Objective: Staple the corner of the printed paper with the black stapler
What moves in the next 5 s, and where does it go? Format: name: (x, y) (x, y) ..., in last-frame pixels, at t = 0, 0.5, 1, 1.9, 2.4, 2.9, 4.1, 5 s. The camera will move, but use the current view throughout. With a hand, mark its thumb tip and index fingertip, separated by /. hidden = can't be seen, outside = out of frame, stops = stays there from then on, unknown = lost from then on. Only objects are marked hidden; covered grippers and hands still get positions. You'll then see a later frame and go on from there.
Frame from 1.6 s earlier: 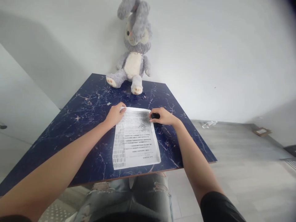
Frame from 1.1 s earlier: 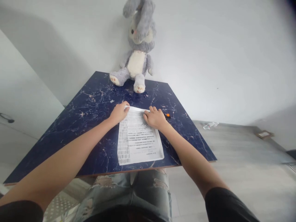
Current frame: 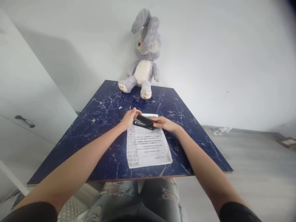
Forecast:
black stapler with orange button: (144, 122) (144, 120) (144, 115) (148, 123) (144, 122) (144, 122) (143, 121) (146, 120)
small strip of staples: (120, 108) (120, 108) (120, 108) (120, 108) hidden hidden (131, 106) hidden
left hand: (137, 105)/(142, 114) (131, 102)/(137, 110) (136, 109)/(136, 110) (146, 120)/(153, 117) (123, 106)/(123, 101) (123, 110)/(124, 108) (134, 108)/(131, 105) (140, 120)/(138, 121)
right hand: (153, 125)/(146, 122) (148, 124)/(144, 119) (152, 118)/(145, 115) (148, 122)/(147, 113) (168, 112)/(167, 111) (170, 113)/(166, 111) (146, 124)/(143, 118) (149, 123)/(146, 117)

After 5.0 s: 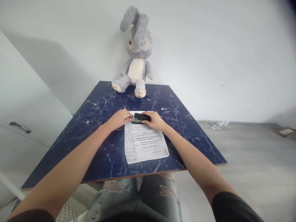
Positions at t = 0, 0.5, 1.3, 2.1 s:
printed paper sheet: (145, 137) (145, 137) (145, 137) (164, 138)
black stapler with orange button: (141, 118) (141, 119) (135, 120) (155, 124)
left hand: (134, 119)/(132, 120) (133, 120)/(132, 121) (128, 115)/(128, 111) (117, 101)/(118, 106)
right hand: (143, 122)/(140, 115) (143, 121)/(140, 115) (135, 123)/(133, 117) (154, 114)/(154, 108)

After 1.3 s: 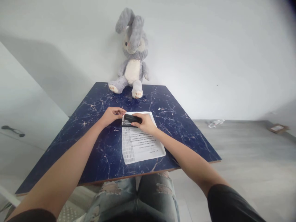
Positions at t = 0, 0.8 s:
printed paper sheet: (142, 137) (161, 137)
black stapler with orange button: (132, 120) (153, 125)
left hand: (125, 116)/(125, 112) (114, 102)/(115, 107)
right hand: (132, 124)/(130, 117) (151, 115)/(151, 108)

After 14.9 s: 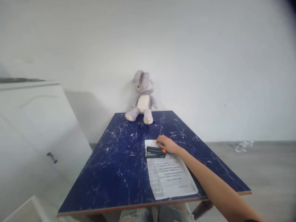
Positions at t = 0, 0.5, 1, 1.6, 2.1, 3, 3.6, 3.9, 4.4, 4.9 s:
printed paper sheet: (168, 169) (168, 169) (168, 169) (168, 169) (168, 166) (158, 152) (155, 155) (156, 151) (156, 152) (155, 153)
black stapler with orange button: (156, 152) (156, 152) (156, 152) (156, 152) (156, 153) (175, 130) (174, 129) (174, 131) (174, 133) (175, 133)
right hand: (159, 145)/(157, 146) (162, 142)/(157, 139) (163, 141)/(158, 139) (163, 139)/(166, 141) (159, 157)/(160, 152) (177, 127)/(175, 131) (175, 127)/(176, 129) (175, 128)/(175, 127) (178, 125)/(172, 126) (176, 128)/(172, 126)

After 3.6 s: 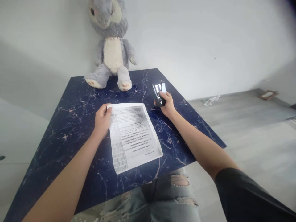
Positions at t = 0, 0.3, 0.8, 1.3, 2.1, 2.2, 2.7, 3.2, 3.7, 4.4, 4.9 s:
printed paper sheet: (134, 136) (135, 132) (134, 133) (133, 134) (131, 135) (131, 136) (133, 138) (135, 140) (135, 140) (135, 140) (133, 142)
black stapler with orange button: (160, 95) (159, 97) (159, 100) (160, 100) (159, 101) (160, 101) (161, 99) (154, 104) (144, 120) (145, 114) (157, 100)
left hand: (112, 108)/(113, 107) (117, 109)/(116, 110) (116, 108)/(117, 109) (116, 108)/(118, 109) (116, 110)/(119, 110) (116, 111)/(119, 111) (126, 120)/(130, 115) (125, 118)/(124, 109) (123, 117)/(127, 115) (124, 118)/(127, 114) (116, 113)/(122, 108)
right hand: (160, 92)/(161, 94) (160, 94)/(160, 92) (166, 88)/(157, 90) (162, 93)/(156, 90) (161, 94)/(158, 93) (161, 94)/(158, 93) (164, 93)/(162, 91) (156, 96)/(153, 91) (138, 115)/(138, 107) (145, 101)/(148, 104) (164, 91)/(163, 96)

